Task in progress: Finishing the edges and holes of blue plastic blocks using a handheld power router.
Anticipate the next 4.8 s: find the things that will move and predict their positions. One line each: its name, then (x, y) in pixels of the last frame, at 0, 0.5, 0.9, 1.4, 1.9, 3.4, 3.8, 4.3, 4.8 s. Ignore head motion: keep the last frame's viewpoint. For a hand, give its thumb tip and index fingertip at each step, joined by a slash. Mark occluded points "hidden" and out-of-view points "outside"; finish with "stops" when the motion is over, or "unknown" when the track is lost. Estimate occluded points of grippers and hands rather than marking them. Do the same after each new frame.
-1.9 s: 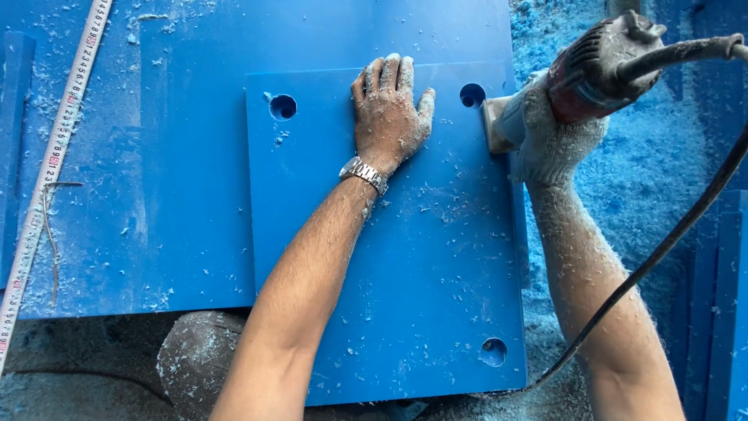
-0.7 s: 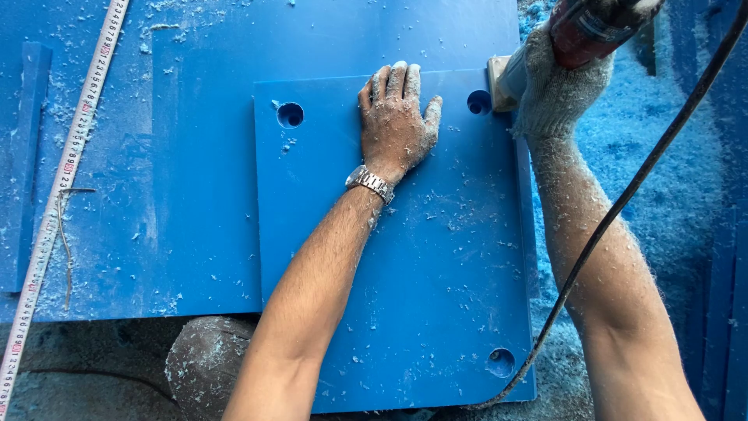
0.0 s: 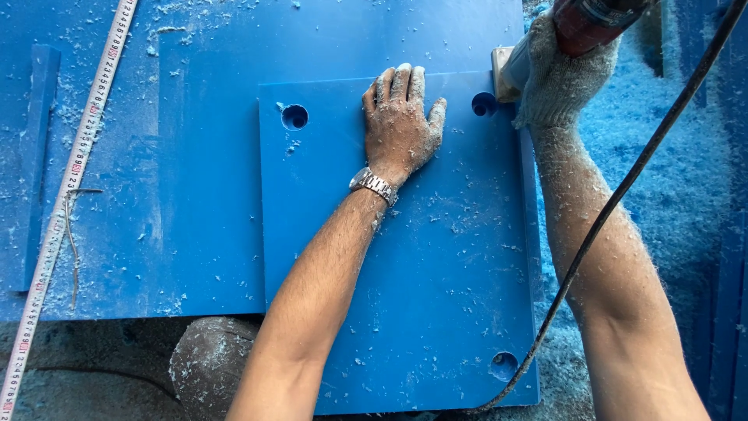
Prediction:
red and gray corded router: (573, 26) (571, 22) (588, 34) (678, 223) (707, 251) (547, 298) (532, 289) (529, 290) (541, 297)
blue plastic block with four holes: (395, 243) (396, 244) (398, 247) (382, 247) (364, 216) (321, 184) (324, 184) stops
left hand: (441, 105)/(416, 69) (441, 105)/(417, 70) (443, 110)/(419, 74) (512, 165)/(479, 115) (505, 245)/(517, 175) (455, 319)/(460, 267) (466, 330)/(465, 271) (465, 328)/(467, 268) (472, 326)/(474, 265)
right hand: (550, 121)/(578, 109) (551, 45)/(584, 28) (562, 38)/(597, 20) (659, 202)/(674, 183) (682, 242)/(710, 209) (534, 287)/(580, 265) (505, 281)/(535, 261) (489, 290)/(527, 272) (500, 296)/(552, 269)

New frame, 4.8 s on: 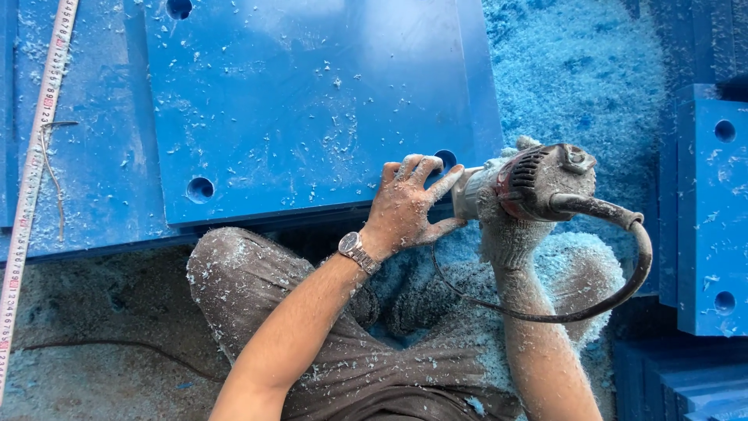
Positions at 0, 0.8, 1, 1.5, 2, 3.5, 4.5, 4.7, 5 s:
red and gray corded router: (520, 186) (523, 185) (523, 182) (523, 187) (524, 178) (523, 142) (518, 110) (518, 105) (519, 97)
left hand: (460, 228)/(457, 168) (463, 229)/(459, 168) (464, 229)/(459, 167) (439, 210)/(441, 178) stops
right hand: (483, 191)/(529, 158) (486, 191)/(530, 163) (487, 191)/(531, 164) (488, 193)/(533, 166) (486, 187)/(528, 163) (483, 149)/(527, 122) (482, 124)/(523, 98) (482, 119)/(524, 95) (483, 112)/(525, 90)

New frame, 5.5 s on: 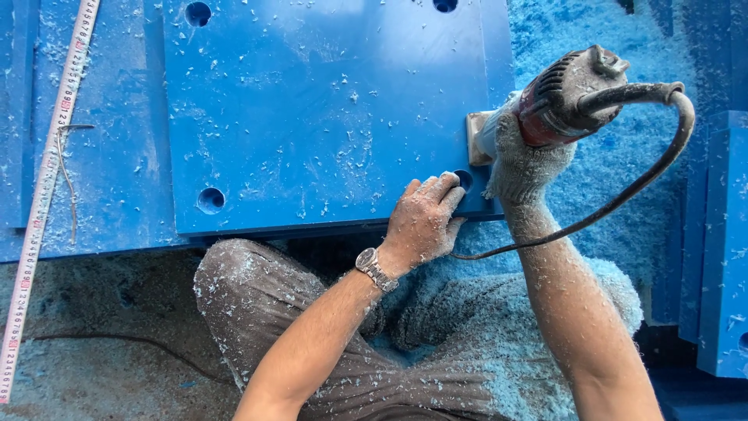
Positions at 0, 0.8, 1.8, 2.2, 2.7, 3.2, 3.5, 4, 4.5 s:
red and gray corded router: (543, 108) (544, 88) (546, 67) (546, 57) (547, 46) (543, 38) (542, 31) (542, 16) (543, 31)
right hand: (505, 120)/(548, 100) (505, 99)/(549, 82) (505, 77)/(549, 61) (507, 69)/(550, 52) (508, 60)/(550, 45) (507, 49)/(549, 33) (506, 39)/(549, 22) (501, 24)/(545, 6) (504, 44)/(546, 24)

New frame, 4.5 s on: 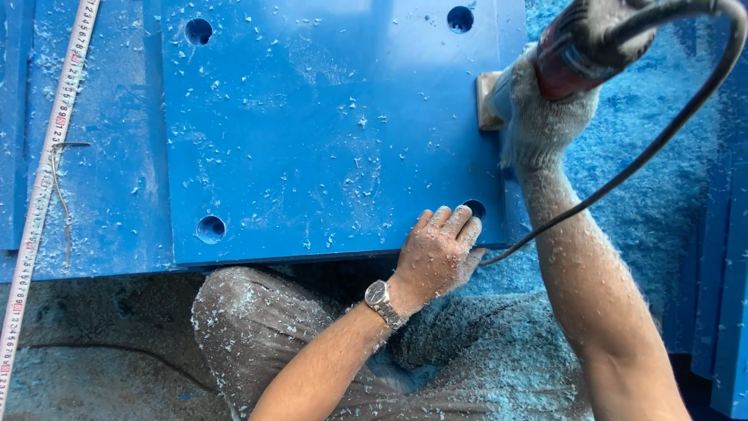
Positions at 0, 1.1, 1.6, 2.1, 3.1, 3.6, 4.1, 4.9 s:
red and gray corded router: (563, 61) (562, 45) (566, 43) (564, 37) (564, 24) (565, 12) (565, 2) outside
blue plastic block with four holes: (335, 124) (337, 130) (337, 130) (337, 132) (338, 136) stops
left hand: (479, 254)/(474, 225) (501, 261)/(478, 226) (499, 270)/(482, 231) (519, 273)/(479, 233) (527, 270)/(480, 235) (529, 269)/(483, 237) stops
right hand: (521, 71)/(566, 53) (519, 57)/(560, 38) (524, 53)/(564, 34) (522, 49)/(559, 31) (521, 37)/(562, 16) (524, 24)/(565, 5) (525, 20)/(569, 2) (522, 102)/(556, 89)

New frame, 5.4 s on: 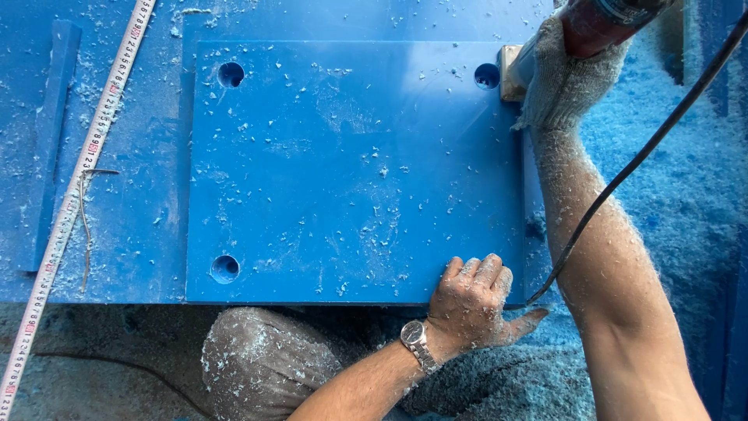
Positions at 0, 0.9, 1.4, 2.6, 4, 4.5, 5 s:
red and gray corded router: (587, 23) (584, 11) (579, 2) (600, 66) (724, 362) (682, 346) (630, 340)
blue plastic block with four holes: (359, 172) (361, 175) (362, 175) (361, 183) (413, 195) (399, 179) (397, 159)
left hand: (544, 321)/(496, 286) (548, 323)/(497, 292) (548, 320)/(499, 292) (546, 329)/(500, 298) (359, 332)/(333, 320) (472, 323)/(466, 290) (488, 302)/(483, 271)
right hand: (551, 174)/(586, 164) (549, 178)/(582, 167) (545, 178)/(578, 165) (557, 73)/(596, 52) (692, 352)/(733, 319) (638, 335)/(687, 319) (586, 329)/(650, 306)

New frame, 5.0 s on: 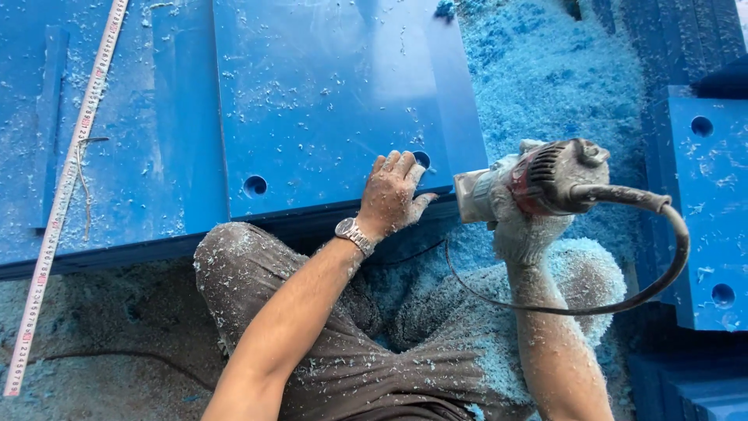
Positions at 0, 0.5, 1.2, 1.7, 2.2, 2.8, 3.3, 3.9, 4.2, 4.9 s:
red and gray corded router: (532, 184) (493, 187) (495, 182) (500, 181) (505, 181) (505, 179) (501, 178) (502, 170) (499, 164) (500, 152)
blue plastic block with four holes: (330, 80) (332, 82) (332, 88) (328, 90) (328, 91) stops
left hand: (431, 201)/(421, 172) (437, 224)/(429, 167) (444, 224)/(433, 174) (446, 221)/(435, 169) (448, 221)/(438, 167) (449, 220)/(437, 165) (426, 204)/(421, 171) stops
right hand: (497, 184)/(541, 152) (464, 191)/(509, 168) (459, 189)/(491, 166) (464, 190)/(498, 167) (469, 189)/(511, 166) (471, 188)/(509, 166) (468, 184)/(506, 161) (466, 176)/(507, 154) (464, 169)/(503, 147) (464, 159)/(505, 135)

